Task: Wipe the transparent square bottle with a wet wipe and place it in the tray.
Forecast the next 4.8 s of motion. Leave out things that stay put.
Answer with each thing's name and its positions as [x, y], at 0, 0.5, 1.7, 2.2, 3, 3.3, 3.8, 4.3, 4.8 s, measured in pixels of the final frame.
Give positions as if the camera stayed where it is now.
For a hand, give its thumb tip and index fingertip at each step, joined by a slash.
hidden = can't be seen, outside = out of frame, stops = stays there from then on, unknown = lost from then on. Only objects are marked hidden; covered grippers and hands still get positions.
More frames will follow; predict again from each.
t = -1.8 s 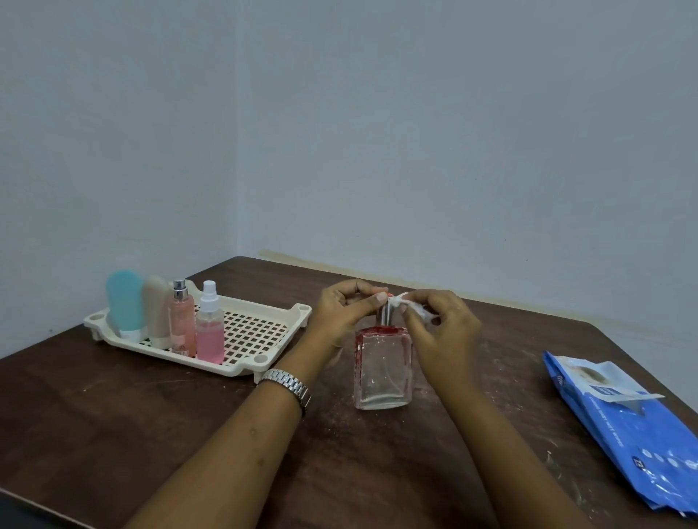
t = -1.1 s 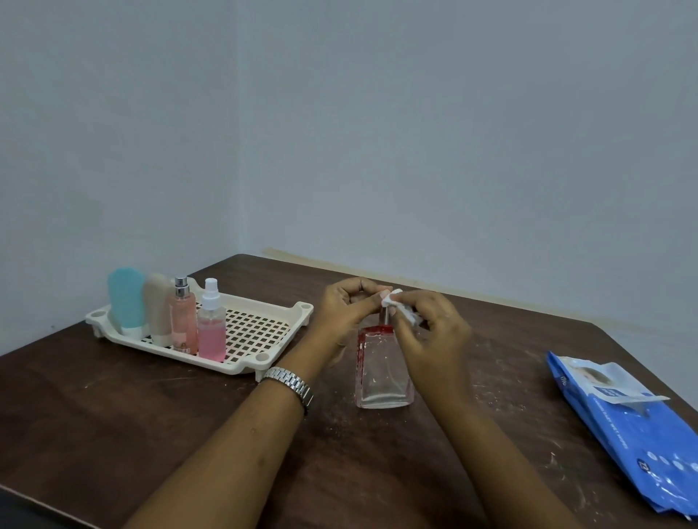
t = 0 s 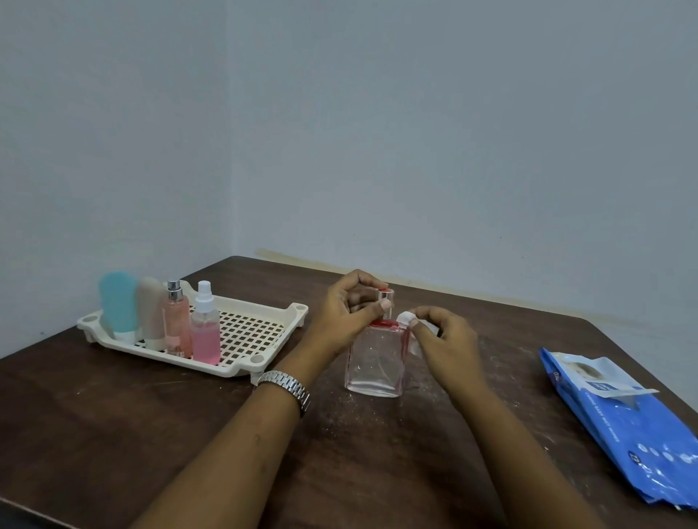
clear square perfume bottle with red trim: [377, 352] [368, 342] [359, 337] [357, 338] [359, 343] [364, 346] stops
white wet wipe: [413, 324] [405, 337] [360, 358] [366, 379] [380, 333] [370, 319] [356, 325] [363, 329] [366, 327]
left hand: [389, 302]/[386, 290] [371, 295]/[361, 274] [375, 302]/[357, 290] [370, 299]/[355, 289] [364, 295]/[364, 286] [372, 293]/[380, 288] stops
right hand: [414, 315]/[405, 313] [404, 326]/[400, 322] [361, 377]/[354, 373] [363, 372]/[354, 368] [387, 337]/[377, 335] [375, 333]/[371, 320] [367, 338]/[355, 323] [369, 343]/[361, 335] [372, 342]/[366, 330]

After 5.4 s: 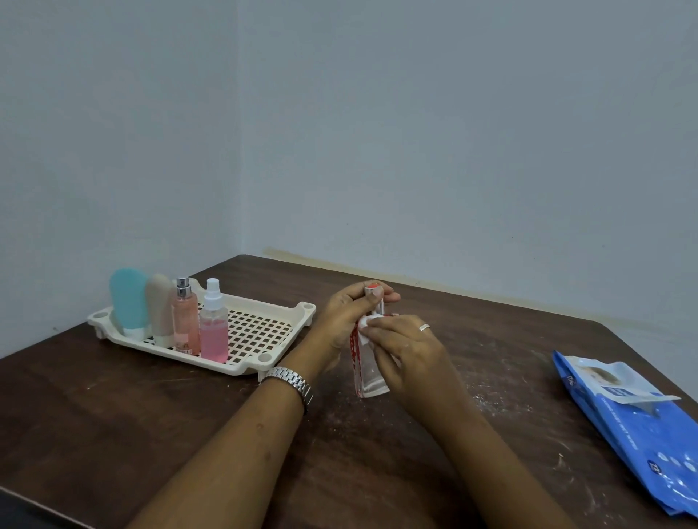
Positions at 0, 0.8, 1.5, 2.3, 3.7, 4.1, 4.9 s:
clear square perfume bottle with red trim: [368, 348] [373, 351] [379, 352] [387, 353] [370, 350] [374, 350] [387, 357]
white wet wipe: [364, 324] [377, 324] [395, 321] [407, 325] [381, 327] [417, 329] [396, 326]
left hand: [381, 290]/[393, 292] [381, 290]/[393, 293] [386, 291]/[398, 293] [401, 296]/[411, 296] [363, 285]/[372, 296] [360, 286]/[370, 298] [377, 293]/[386, 303]
right hand: [375, 342]/[363, 327] [389, 336]/[376, 324] [402, 333]/[392, 316] [418, 322]/[399, 310] [389, 335]/[378, 323] [424, 331]/[417, 320] [400, 327]/[392, 316]

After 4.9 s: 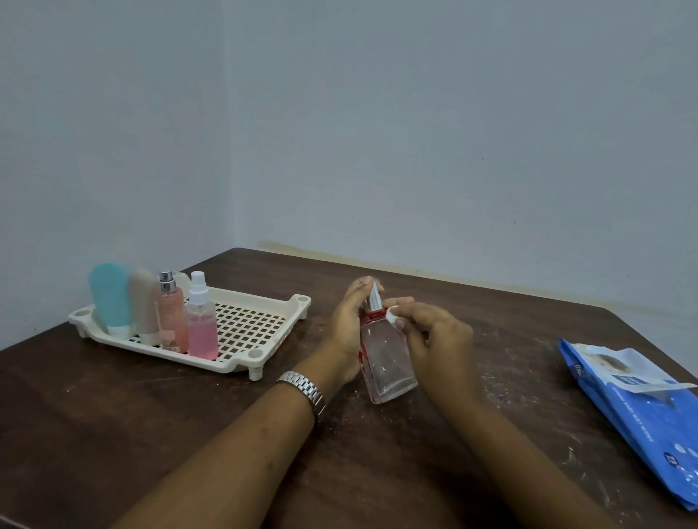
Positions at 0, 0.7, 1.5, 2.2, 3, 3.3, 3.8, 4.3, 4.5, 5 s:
clear square perfume bottle with red trim: [385, 350] [374, 349] [376, 338] [382, 348] [389, 349] [382, 349] [384, 348] [380, 348] [380, 348] [375, 345]
white wet wipe: [394, 317] [372, 319] [363, 352] [391, 337] [413, 334] [428, 370] [414, 347] [420, 365] [418, 379] [393, 378]
left hand: [374, 282]/[384, 293] [367, 283]/[379, 294] [359, 280]/[371, 290] [361, 281]/[375, 290] [367, 279]/[380, 291] [357, 279]/[373, 290] [358, 279]/[373, 288] [353, 280]/[367, 285] [351, 280]/[365, 289] [347, 280]/[359, 289]
right hand: [398, 318]/[389, 307] [382, 327]/[372, 319] [370, 364]/[357, 361] [397, 341]/[388, 328] [410, 330]/[406, 314] [418, 365]/[416, 363] [412, 345]/[401, 329] [409, 360]/[412, 361] [405, 377]/[410, 373] [380, 387]/[382, 380]

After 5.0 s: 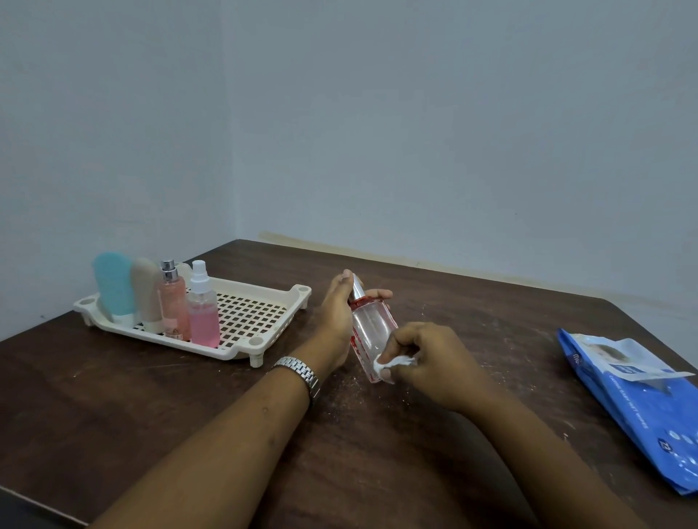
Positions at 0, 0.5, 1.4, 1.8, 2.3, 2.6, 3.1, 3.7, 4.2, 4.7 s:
clear square perfume bottle with red trim: [374, 333] [378, 333] [375, 334] [378, 333] [380, 335] [384, 334] [376, 330] [372, 334] [370, 318] [389, 305]
white wet wipe: [390, 364] [419, 351] [384, 342] [404, 355] [387, 325] [414, 342] [369, 335] [418, 361] [414, 340] [436, 324]
left hand: [346, 270]/[359, 278] [349, 269]/[361, 276] [350, 268]/[362, 274] [351, 267]/[363, 273] [357, 266]/[370, 277] [359, 265]/[373, 273] [352, 268]/[363, 275] [337, 274]/[358, 284] [325, 269]/[355, 282] [347, 263]/[368, 272]
right hand: [378, 373]/[379, 366] [407, 348]/[406, 344] [382, 345]/[372, 334] [398, 362]/[392, 351] [395, 325]/[383, 305] [408, 336]/[406, 335] [378, 345]/[360, 338] [408, 361]/[416, 352] [409, 333]/[413, 329] [434, 317]/[431, 312]

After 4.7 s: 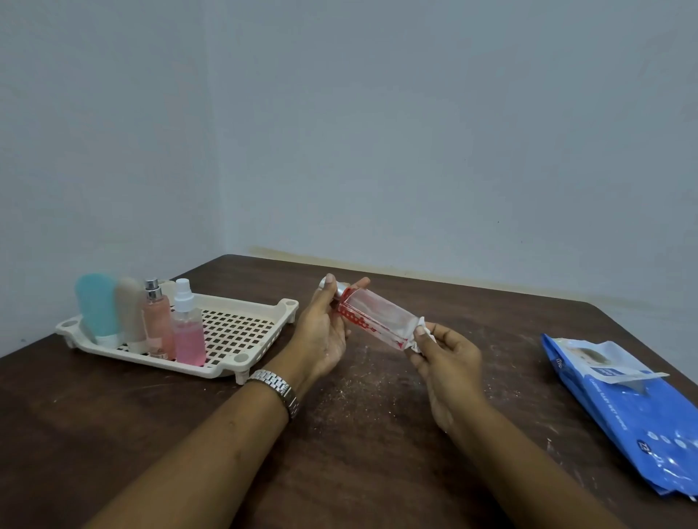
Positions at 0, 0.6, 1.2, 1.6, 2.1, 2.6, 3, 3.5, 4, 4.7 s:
clear square perfume bottle with red trim: [374, 316] [371, 306] [351, 309] [353, 309] [352, 309] [357, 306] [348, 311] [363, 325] [380, 337] [371, 338]
white wet wipe: [420, 334] [408, 330] [388, 335] [389, 333] [385, 337] [388, 341] [407, 337] [396, 335] [410, 321] [407, 343]
left hand: [331, 276]/[353, 285] [359, 284]/[368, 292] [340, 278]/[360, 296] [342, 277]/[362, 294] [340, 274]/[355, 291] [339, 276]/[354, 286] [361, 277]/[343, 287] [374, 284]/[356, 292] [397, 297]/[385, 304] [375, 286]/[364, 315]
right hand: [418, 327]/[415, 322] [417, 318]/[406, 313] [384, 328]/[387, 321] [386, 324]/[386, 319] [383, 326]/[380, 322] [396, 335]/[388, 330] [414, 324]/[406, 324] [389, 331]/[385, 322] [402, 312]/[400, 304] [402, 329]/[397, 329]

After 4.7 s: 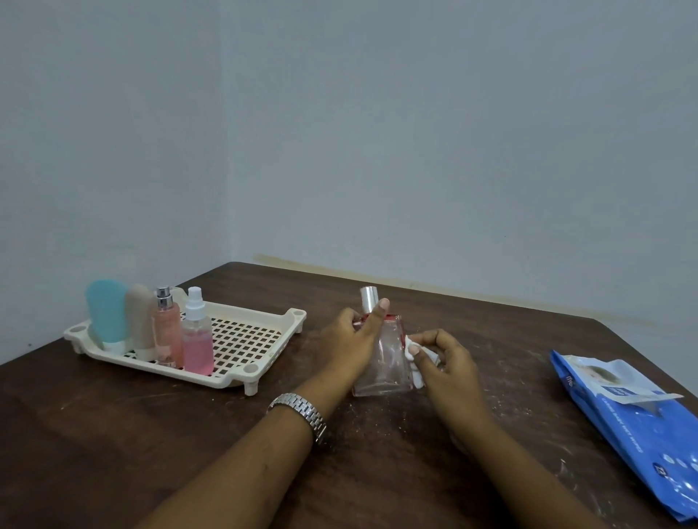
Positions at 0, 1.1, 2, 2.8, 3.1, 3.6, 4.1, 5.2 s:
clear square perfume bottle with red trim: [382, 351] [389, 366] [379, 370] [390, 367] [381, 369] [376, 368] [384, 362] [376, 359]
white wet wipe: [418, 357] [430, 356] [375, 332] [409, 340] [370, 339] [369, 338] [400, 346] [375, 354]
left hand: [387, 299]/[374, 327] [395, 312]/[404, 321] [382, 307]/[397, 327] [381, 307]/[405, 325] [381, 305]/[402, 333] [376, 306]/[401, 335] [370, 307]/[396, 325] [362, 307]/[393, 330]
right hand: [413, 342]/[408, 343] [421, 339]/[416, 340] [380, 357]/[366, 340] [402, 341]/[399, 322] [385, 356]/[366, 341] [377, 362]/[361, 347] [400, 341]/[393, 328] [378, 358]/[367, 348]

